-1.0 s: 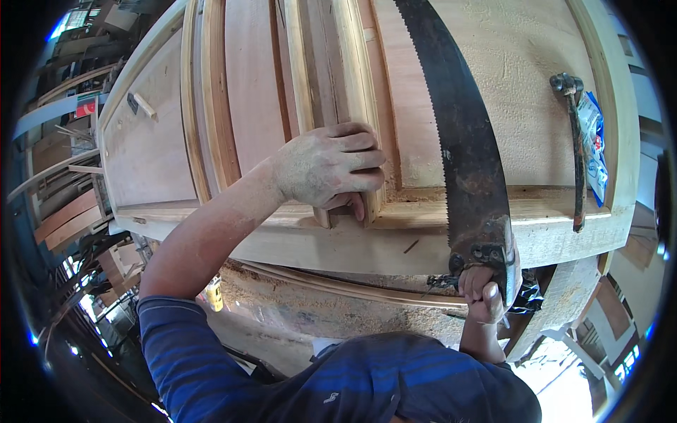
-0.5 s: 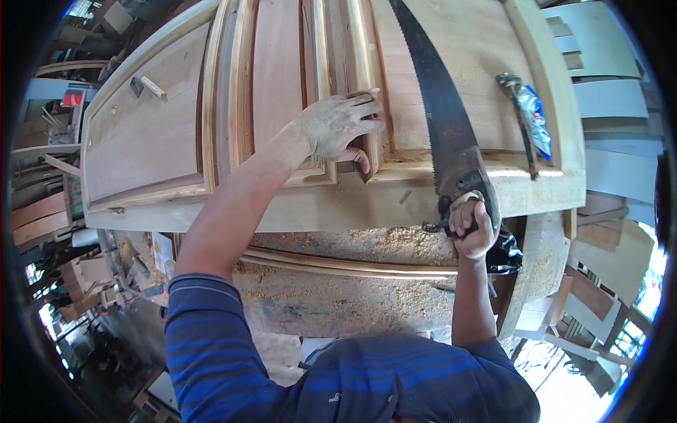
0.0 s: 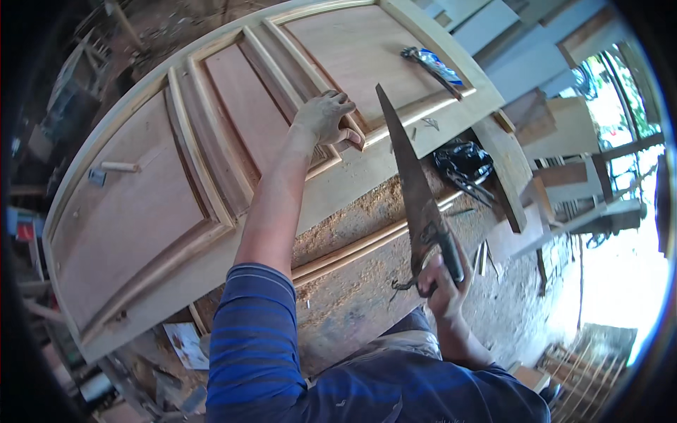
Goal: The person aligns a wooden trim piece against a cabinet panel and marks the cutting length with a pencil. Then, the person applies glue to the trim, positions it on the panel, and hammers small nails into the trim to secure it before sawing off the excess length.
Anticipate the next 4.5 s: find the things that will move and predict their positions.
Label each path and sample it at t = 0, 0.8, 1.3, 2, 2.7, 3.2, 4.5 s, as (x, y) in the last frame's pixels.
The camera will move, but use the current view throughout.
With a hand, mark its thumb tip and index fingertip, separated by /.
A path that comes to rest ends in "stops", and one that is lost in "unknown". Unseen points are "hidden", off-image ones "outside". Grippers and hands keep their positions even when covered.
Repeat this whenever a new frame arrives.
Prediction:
hand saw: (418, 201) (362, 239) (361, 212) (362, 208) (350, 240) (353, 240) (360, 240)
left hand: (353, 139)/(350, 110) (357, 127)/(355, 110) (359, 128)/(353, 108) (359, 123)/(355, 105) stops
right hand: (436, 259)/(445, 228) (351, 283)/(378, 262) (340, 258)/(367, 239) (343, 252)/(365, 232) (332, 283)/(358, 259) (338, 280)/(366, 258) (348, 288)/(370, 264)

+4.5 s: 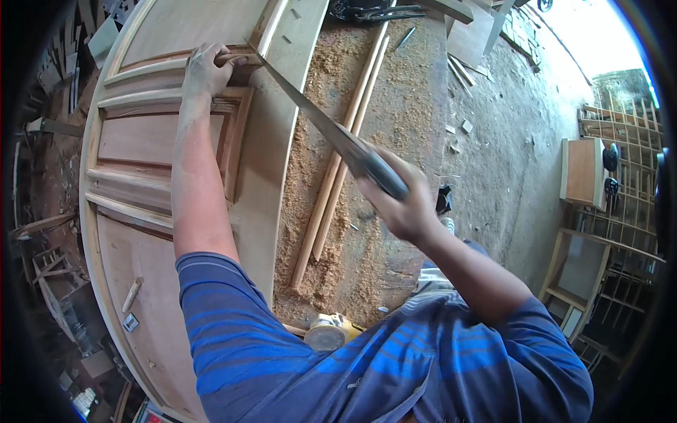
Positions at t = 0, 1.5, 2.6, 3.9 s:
hand saw: (329, 130) (346, 152) (337, 138) (388, 59)
left hand: (238, 58)/(226, 54) (243, 58)/(229, 56) (247, 57)/(230, 58) (236, 87)/(225, 77)
right hand: (363, 180)/(360, 141) (383, 211)/(380, 174) (375, 196)/(372, 158) (425, 139)/(405, 102)

